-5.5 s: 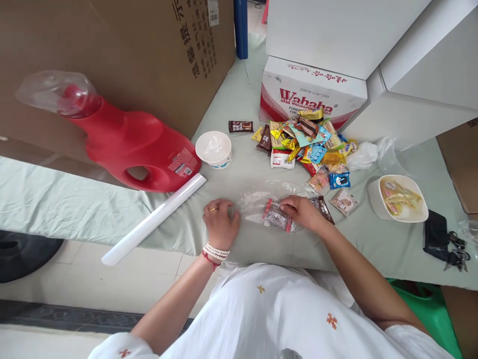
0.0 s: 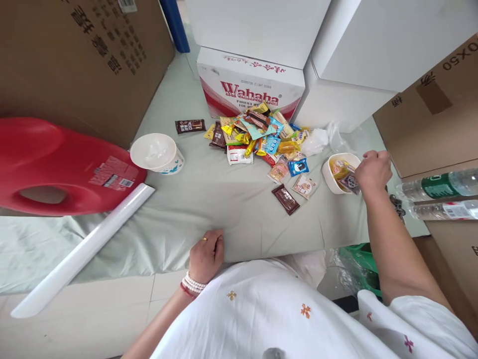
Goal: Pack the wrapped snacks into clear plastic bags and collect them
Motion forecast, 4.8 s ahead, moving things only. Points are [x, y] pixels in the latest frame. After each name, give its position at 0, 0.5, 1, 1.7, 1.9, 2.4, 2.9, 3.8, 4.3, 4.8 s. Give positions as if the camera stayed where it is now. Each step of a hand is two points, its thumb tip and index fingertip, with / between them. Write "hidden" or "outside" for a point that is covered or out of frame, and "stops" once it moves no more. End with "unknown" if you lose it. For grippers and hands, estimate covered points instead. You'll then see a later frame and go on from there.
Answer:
clear plastic wrap: hidden [310, 143] [281, 197] [264, 209] [257, 209] [263, 226] [257, 220] [251, 229] [254, 222] [255, 226]
left hand: [218, 237]/[224, 234] [213, 242]/[220, 240] [249, 199]/[254, 200] [266, 216]/[265, 213] [242, 205]/[244, 210] [249, 214]/[254, 219] [252, 214]/[252, 216] [241, 213]/[242, 195] [254, 215]/[256, 195] [258, 210]/[257, 213]
right hand: [361, 162]/[359, 157] [318, 146]/[316, 145] [290, 199]/[289, 197] [265, 207]/[266, 206] [275, 211]/[274, 208] [278, 221]/[273, 217] [268, 211]/[266, 215] [270, 208]/[267, 206] [270, 201]/[265, 199] [266, 205]/[265, 209]

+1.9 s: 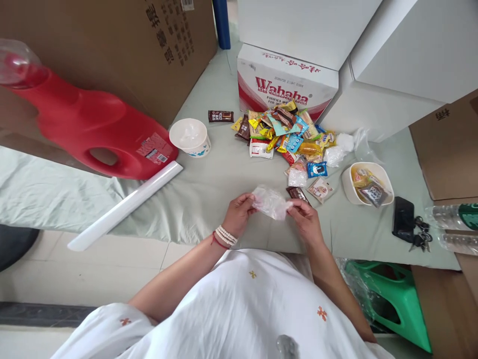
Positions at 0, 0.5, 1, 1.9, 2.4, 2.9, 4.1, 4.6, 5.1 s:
clear plastic wrap: [270, 202] [275, 218] [271, 211] [266, 219] [270, 212] [270, 215] [261, 215] [260, 213] [261, 206]
left hand: [257, 195]/[257, 201] [264, 203]/[267, 210] [266, 205]/[265, 207] [256, 201]/[259, 185] [268, 206]/[272, 188] [272, 202]/[271, 205] [212, 224]/[214, 224] [256, 211]/[244, 218] [226, 198]/[221, 189]
right hand: [288, 207]/[286, 205] [290, 216]/[285, 212] [282, 205]/[279, 209] [284, 203]/[281, 202] [286, 195]/[280, 194] [281, 198]/[278, 203] [300, 220]/[300, 221] [268, 208]/[268, 211] [297, 216]/[296, 218]

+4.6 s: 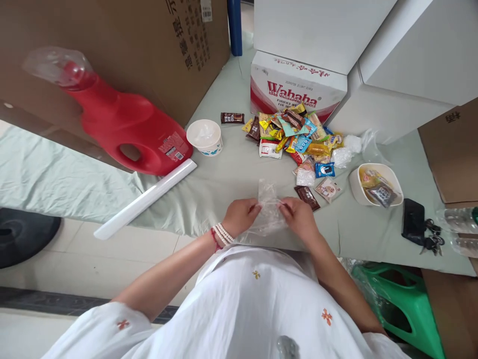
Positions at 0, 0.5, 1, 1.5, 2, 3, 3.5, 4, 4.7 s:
brown snack bar: [307, 197] [307, 197] [307, 197] [307, 197] [307, 197] [304, 195] [308, 197] [302, 204] [264, 210]
clear plastic wrap: [268, 209] [269, 203] [274, 199] [276, 208] [270, 211] [267, 212] stops
left hand: [266, 206]/[254, 213] [237, 194]/[233, 185] [259, 213]/[257, 189] [259, 217]/[257, 188] [249, 236]/[249, 200] [231, 236]/[235, 206] [239, 214]/[243, 197] [241, 209]/[244, 188] [230, 237]/[235, 237]
right hand: [277, 204]/[277, 207] [305, 213]/[303, 216] [328, 220]/[326, 219] [303, 265]/[295, 266] [272, 207]/[264, 203] [315, 206]/[312, 202] [309, 205]/[314, 198] [303, 215]/[305, 199] [293, 248]/[288, 245]

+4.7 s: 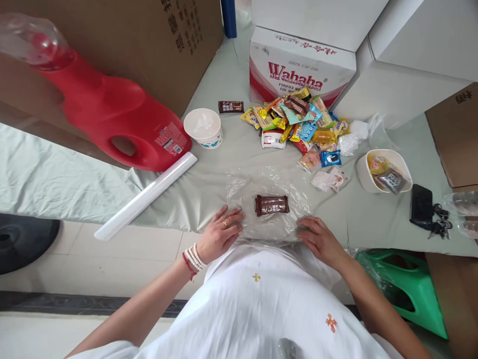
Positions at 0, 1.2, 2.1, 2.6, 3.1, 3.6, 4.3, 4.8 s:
brown snack bar: [272, 204] [272, 204] [270, 200] [279, 195] [281, 196] [278, 193] [271, 197] [426, 164]
clear plastic wrap: [269, 204] [274, 192] [272, 201] [281, 194] [284, 195] [277, 194] [269, 197] [426, 164]
left hand: [237, 231]/[242, 231] [257, 189]/[261, 175] [246, 207]/[239, 199] [274, 197]/[276, 196] [273, 196]/[274, 181] [272, 197]/[275, 185] [273, 199]/[265, 186] [244, 205]/[237, 198]
right hand: [303, 239]/[297, 237] [276, 176]/[270, 177] [272, 217]/[263, 210] [278, 218]/[269, 215] [295, 188]/[296, 190] [281, 192]/[277, 191] [265, 213]/[267, 193] [429, 167]/[448, 164]

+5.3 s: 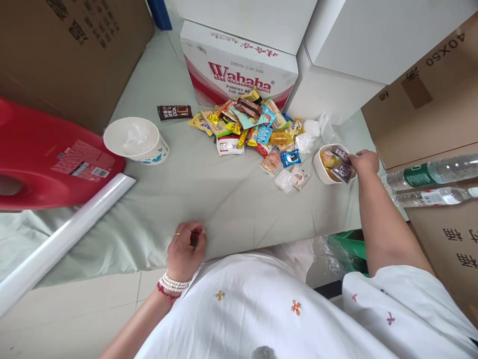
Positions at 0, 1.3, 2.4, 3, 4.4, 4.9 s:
clear plastic wrap: [285, 181] [257, 196] [248, 192] [270, 196] [263, 205] [252, 202]
left hand: [202, 232]/[202, 228] [243, 204]/[239, 209] [212, 208]/[206, 198] [251, 204]/[248, 201] [256, 207]/[256, 211] [252, 196]/[249, 202]
right hand: [351, 149]/[355, 152] [271, 202]/[275, 202] [271, 209]/[271, 209] [281, 213]/[283, 215] [280, 177]/[282, 178] [275, 172]/[277, 170]

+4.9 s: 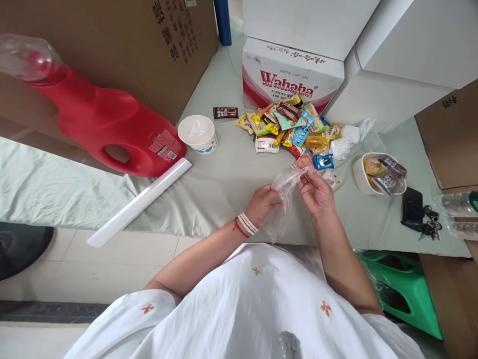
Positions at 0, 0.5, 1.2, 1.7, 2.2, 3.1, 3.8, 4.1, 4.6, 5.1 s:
clear plastic wrap: [282, 196] [275, 192] [270, 198] [277, 198] [273, 196] [267, 193] [270, 190] [272, 190] [273, 194] [274, 197]
left hand: [283, 191]/[279, 196] [273, 187]/[268, 190] [283, 198]/[275, 202] [262, 189]/[258, 196] [256, 193]/[253, 199] [237, 178]/[235, 185] [246, 171]/[245, 176] [245, 164]/[244, 173] [238, 175]/[229, 169] [256, 208]/[261, 193]
right hand: [308, 171]/[310, 170] [283, 193]/[284, 196] [279, 197]/[281, 192] [295, 195]/[299, 193] [288, 194]/[289, 194] [302, 185]/[304, 187] [296, 183]/[293, 184] [300, 181]/[298, 185] [312, 186]/[312, 192] [280, 130]/[300, 128]

